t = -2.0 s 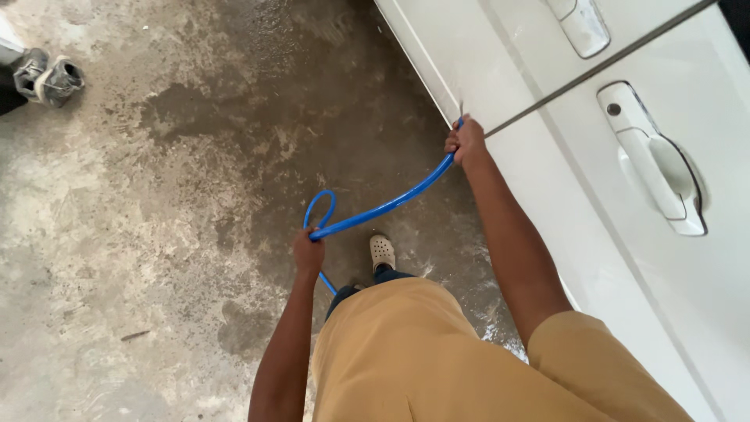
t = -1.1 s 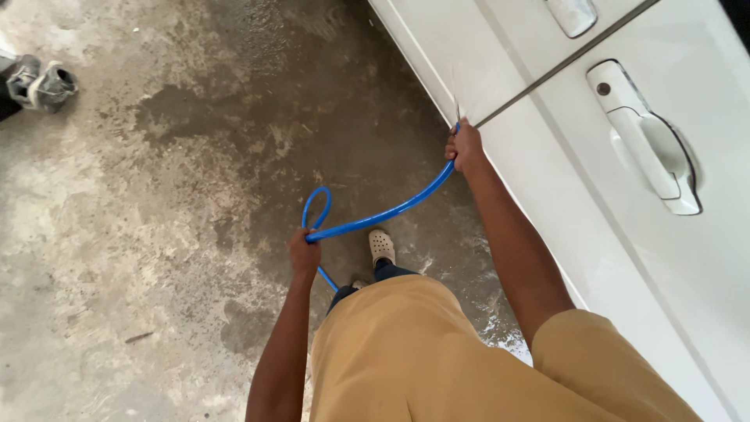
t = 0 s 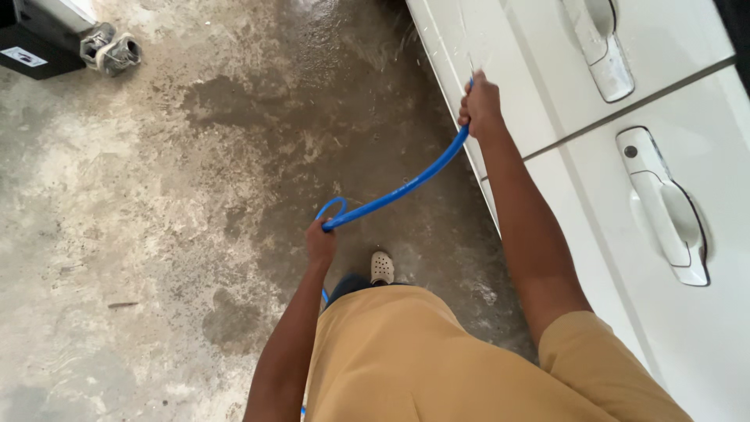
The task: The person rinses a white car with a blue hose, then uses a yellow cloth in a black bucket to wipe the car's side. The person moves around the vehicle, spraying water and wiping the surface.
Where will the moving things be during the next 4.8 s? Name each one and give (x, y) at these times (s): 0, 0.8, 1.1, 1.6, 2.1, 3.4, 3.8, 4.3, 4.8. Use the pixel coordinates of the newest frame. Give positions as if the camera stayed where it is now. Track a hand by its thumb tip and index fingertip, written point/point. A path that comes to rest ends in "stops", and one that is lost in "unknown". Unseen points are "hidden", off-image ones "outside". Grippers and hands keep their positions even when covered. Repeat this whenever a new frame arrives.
blue hose: (403, 190) (386, 169) (374, 159) (352, 133) (340, 115) (341, 61) (350, 55) (348, 42) (338, 77)
left hand: (331, 217)/(328, 221) (310, 207)/(309, 209) (300, 199)/(298, 204) (292, 179)/(290, 176) (302, 148)/(298, 148) (311, 112)/(302, 122) (320, 104)/(309, 118) (321, 100)/(313, 115) (309, 125)/(301, 141)
right hand: (482, 68)/(470, 89) (457, 46)/(449, 65) (443, 34)/(435, 54) outside/(403, 16) outside outside outside outside outside

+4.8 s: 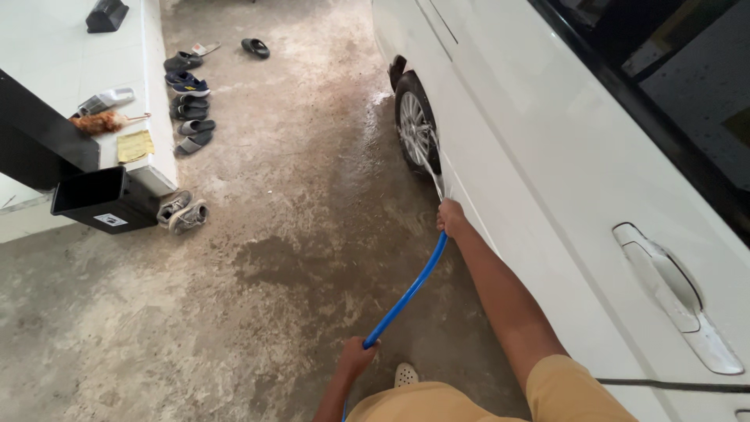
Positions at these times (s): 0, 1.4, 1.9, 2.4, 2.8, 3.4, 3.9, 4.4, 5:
blue hose: (410, 293) (424, 290) (424, 292) (426, 273) (430, 256) stops
left hand: (380, 339)/(370, 353) (391, 337)/(382, 346) (389, 335)/(381, 343) (395, 325)/(386, 335) (402, 305)/(388, 316) stops
right hand: (440, 201)/(441, 206) (469, 189)/(467, 199) (468, 196)/(467, 203) (469, 166)/(462, 180) (479, 142)/(474, 155) (471, 142)/(468, 155) (466, 133)/(462, 148) stops

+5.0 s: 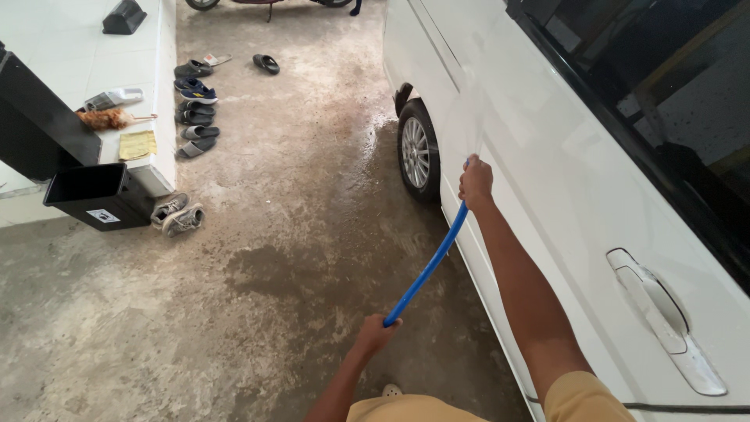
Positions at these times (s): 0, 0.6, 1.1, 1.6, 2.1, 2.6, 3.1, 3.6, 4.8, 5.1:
blue hose: (430, 267) (429, 266) (430, 268) (424, 284) (420, 299) (416, 300) (423, 303) (421, 336) (495, 298) (484, 283)
left hand: (400, 320)/(387, 332) (398, 321)/(386, 334) (400, 321)/(386, 335) (391, 332)/(378, 345) (384, 342)/(372, 357) (381, 345)/(372, 357) (380, 345)/(372, 353) (368, 367)/(364, 368) (440, 343)/(429, 348) (460, 323)/(446, 330)
right hand: (474, 155)/(469, 170) (475, 155)/(469, 168) (475, 156)/(471, 169) (467, 188)/(467, 196) (464, 207)/(463, 214) (453, 209)/(453, 215) (478, 224)/(475, 230) (486, 270)/(482, 277) (556, 235)/(543, 231) (511, 242)/(502, 237)

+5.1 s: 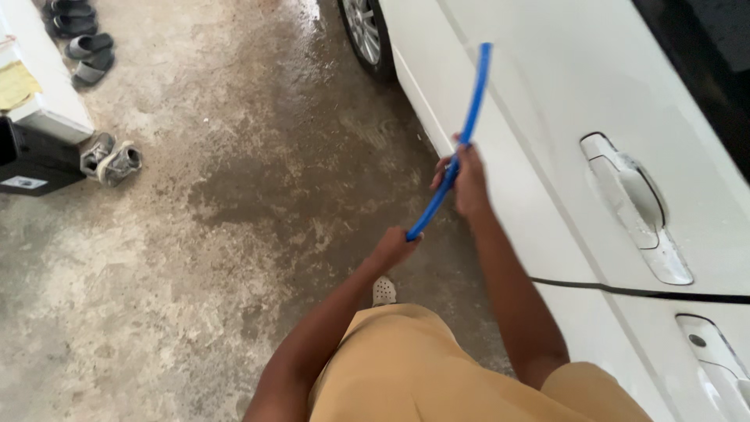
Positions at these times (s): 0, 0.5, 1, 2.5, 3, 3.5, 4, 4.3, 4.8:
blue hose: (441, 195) (436, 181) (411, 159) (377, 73) (382, 68) (353, 81) (326, 107) (323, 113) (325, 115)
left hand: (420, 239)/(408, 247) (414, 218)/(405, 223) (372, 217)/(372, 215) (334, 145)/(334, 147) (344, 152)/(341, 158) (323, 165)/(323, 170) (289, 177)/(289, 181) (280, 181)/(280, 186) (284, 181)/(283, 187)
right hand: (466, 145)/(456, 137) (463, 120)/(455, 113) (438, 95)/(428, 89) outside outside outside outside/(365, 13) (376, 2)/(365, 17) (379, 1)/(374, 17)

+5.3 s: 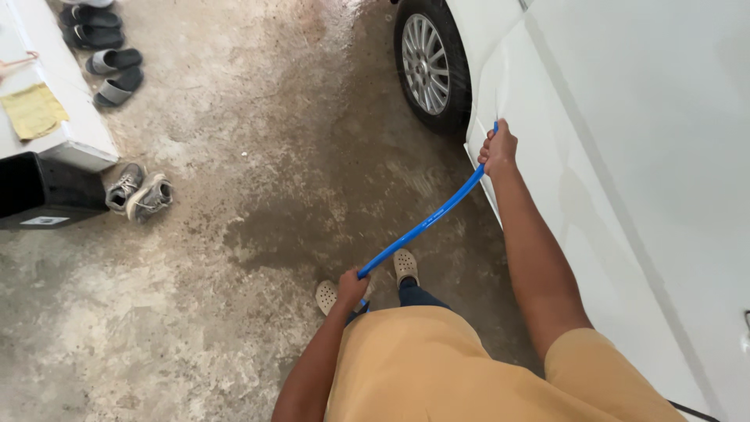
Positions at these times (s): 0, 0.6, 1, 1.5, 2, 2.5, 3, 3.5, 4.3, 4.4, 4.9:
blue hose: (427, 223) (431, 224) (443, 208) (430, 213) (431, 211) (429, 208) (424, 215) (424, 222) (414, 229) stops
left hand: (370, 271)/(366, 274) (371, 270)/(368, 272) (381, 260)/(378, 259) (377, 261)/(375, 261) (383, 257)/(378, 259) (382, 257)/(376, 262) (376, 257)/(370, 259) (370, 260)/(366, 263) (360, 266)/(358, 269) (361, 266)/(359, 270) (369, 268)/(364, 274)
right hand: (503, 118)/(495, 135) (515, 115)/(506, 134) (546, 88)/(532, 112) (519, 81)/(503, 107) (520, 70)/(505, 97) (516, 69)/(500, 97) (507, 86)/(495, 111) (501, 102)/(491, 125) (492, 124)/(484, 144) (483, 121)/(475, 140) (463, 99)/(458, 123)

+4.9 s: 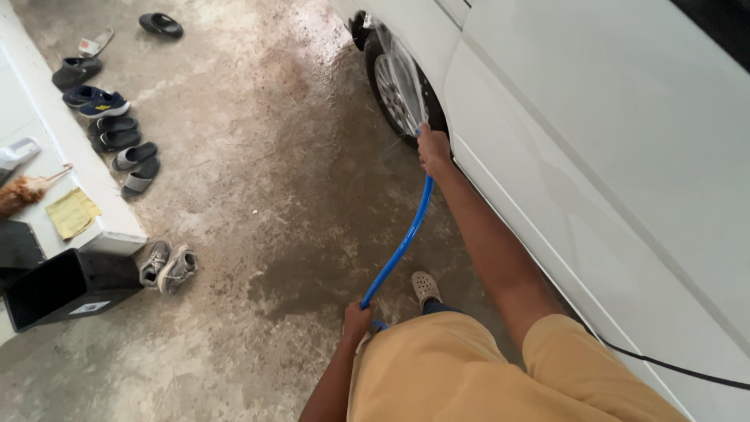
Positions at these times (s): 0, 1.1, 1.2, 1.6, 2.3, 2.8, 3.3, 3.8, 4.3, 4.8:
blue hose: (403, 246) (429, 261) (426, 263) (412, 256) (408, 259) (413, 256) (414, 255) (422, 250) (417, 303) (402, 342)
left hand: (374, 298)/(371, 305) (377, 298)/(378, 300) (372, 300)/(375, 300) (363, 306)/(365, 306) (362, 307)/(362, 310) (370, 298)/(369, 300) (368, 292)/(368, 289) (368, 291)/(367, 292) (359, 313)/(358, 314) (342, 340)/(341, 338)
right hand: (422, 122)/(422, 144) (464, 161)/(465, 175) (459, 172)/(460, 183) (451, 170)/(451, 179) (442, 182)/(443, 187) (442, 163)/(444, 172) (447, 178)/(451, 185) (495, 167)/(483, 183) (504, 238)/(494, 251) (489, 277)/(479, 293)

